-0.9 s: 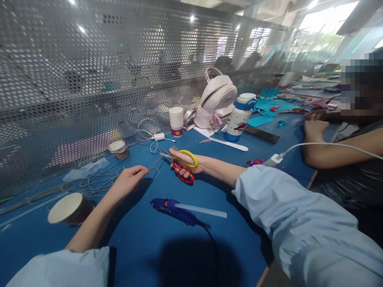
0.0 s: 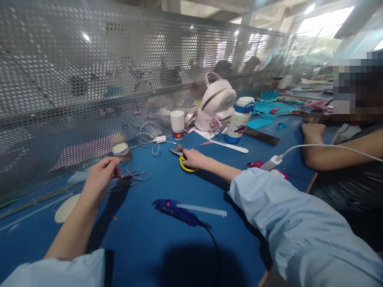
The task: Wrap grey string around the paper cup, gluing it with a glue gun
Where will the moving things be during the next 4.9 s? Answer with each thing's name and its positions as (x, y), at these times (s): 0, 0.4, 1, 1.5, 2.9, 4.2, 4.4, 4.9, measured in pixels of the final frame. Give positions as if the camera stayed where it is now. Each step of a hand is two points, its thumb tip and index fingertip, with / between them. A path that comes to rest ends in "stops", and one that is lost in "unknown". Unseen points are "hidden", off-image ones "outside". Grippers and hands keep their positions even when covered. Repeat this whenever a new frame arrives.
string-wrapped paper cup: (68, 210) (68, 210) (68, 210) (68, 210) (68, 210) (83, 261) (86, 264) (89, 265)
grey string: (129, 176) (115, 179) (111, 196) (109, 219) (110, 240) (118, 200) stops
left hand: (122, 160)/(123, 162) (92, 149)/(93, 150) (56, 240)/(68, 236) outside outside (83, 276)/(80, 264) (87, 282)/(82, 272) (94, 270)/(96, 256)
right hand: (181, 160)/(182, 156) (184, 158)/(186, 155) (276, 167)/(277, 168) outside outside (181, 256)/(187, 254) (191, 214)/(197, 209) (171, 208)/(170, 208)

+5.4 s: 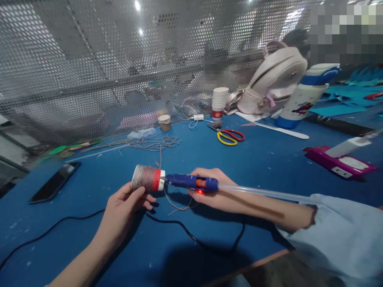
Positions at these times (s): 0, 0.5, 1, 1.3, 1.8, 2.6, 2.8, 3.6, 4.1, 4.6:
blue glue gun: (191, 183) (190, 199) (191, 198) (189, 200) (191, 200) (190, 203) (189, 202) (192, 193) (200, 153) (200, 156)
string-wrapped paper cup: (148, 179) (151, 183) (152, 184) (152, 185) (152, 186) (152, 186) (152, 187) (152, 187) (146, 183) (130, 175)
left hand: (147, 186)/(148, 186) (149, 188)/(149, 191) (149, 189)/(150, 189) (150, 190)/(150, 189) (150, 189)/(151, 187) (152, 192)/(151, 192) (152, 192)/(152, 193) (151, 192)/(150, 192) (144, 189)/(143, 187) (130, 182)/(129, 179)
right hand: (190, 192)/(189, 188) (188, 211)/(189, 202) (189, 208)/(192, 201) (190, 212)/(191, 203) (191, 211)/(193, 203) (190, 213)/(193, 205) (190, 213)/(194, 204) (189, 202)/(197, 197) (195, 159)/(199, 160) (215, 172)/(223, 173)

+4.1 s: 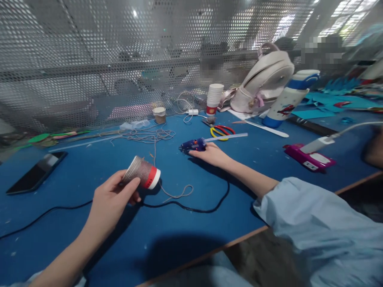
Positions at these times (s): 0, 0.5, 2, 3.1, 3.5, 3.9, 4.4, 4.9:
string-wrapped paper cup: (142, 173) (126, 165) (145, 180) (148, 181) stops
left hand: (140, 178)/(139, 177) (126, 171)/(124, 169) (148, 183)/(146, 185) (152, 186)/(147, 168) (152, 186)/(152, 177) (154, 186)/(152, 180) (154, 188)/(151, 180) (153, 193)/(151, 180)
right hand: (190, 152)/(193, 153) (208, 164)/(215, 165) (162, 183)/(156, 188) (159, 186)/(158, 186) (157, 187)/(156, 187) (157, 188)/(156, 188) (157, 187)/(156, 188) (158, 187)/(159, 188)

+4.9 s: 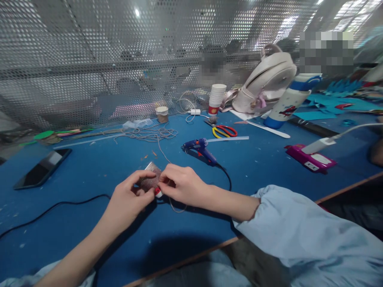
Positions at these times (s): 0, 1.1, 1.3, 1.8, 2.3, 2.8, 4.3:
right hand: (160, 184)/(162, 185) (161, 184)/(162, 185) (159, 185)/(162, 186) (157, 185)/(162, 188) (161, 187)/(160, 188) (164, 180)/(162, 180) (169, 184)/(161, 184)

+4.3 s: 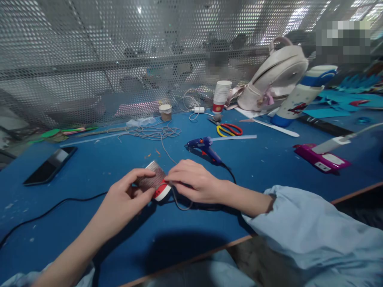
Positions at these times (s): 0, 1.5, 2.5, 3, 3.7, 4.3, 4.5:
string-wrapped paper cup: (155, 180) (153, 173) (153, 171) (149, 170) (151, 172) stops
left hand: (155, 189)/(153, 177) (158, 185)/(152, 185) (159, 181)/(150, 177) (156, 180)/(149, 176) (155, 182)/(149, 181) (156, 181)/(149, 179) (158, 182)/(151, 178)
right hand: (173, 184)/(165, 183) (163, 193)/(167, 195) (207, 155)/(215, 154) (207, 157)/(219, 159) (171, 206)/(173, 211) (172, 191)/(175, 183) (167, 192)/(160, 187)

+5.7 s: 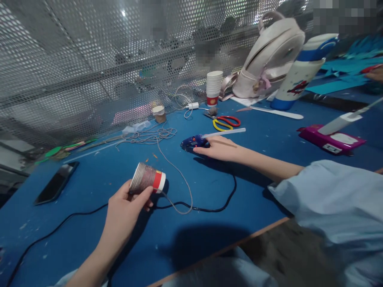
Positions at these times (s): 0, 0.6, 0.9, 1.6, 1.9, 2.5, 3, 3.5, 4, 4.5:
blue glue gun: (195, 143) (192, 154) (183, 183) (184, 188) (185, 190) (189, 177) (190, 176) (193, 163) (194, 145) (195, 147)
left hand: (153, 186)/(148, 185) (154, 187)/(149, 183) (155, 185)/(149, 184) (155, 188)/(149, 185) (154, 188)/(148, 185) (153, 192)/(148, 187) (152, 193)/(149, 188) (152, 193)/(148, 188) (153, 188)/(148, 187) (152, 188)/(145, 184)
right hand: (194, 149)/(202, 152) (192, 164)/(192, 163) (183, 193)/(184, 190) (187, 195)/(187, 190) (188, 196)/(187, 192) (185, 187)/(192, 186) (185, 187)/(194, 186) (187, 176)/(196, 181) (191, 151)/(196, 153) (179, 187)/(182, 180)

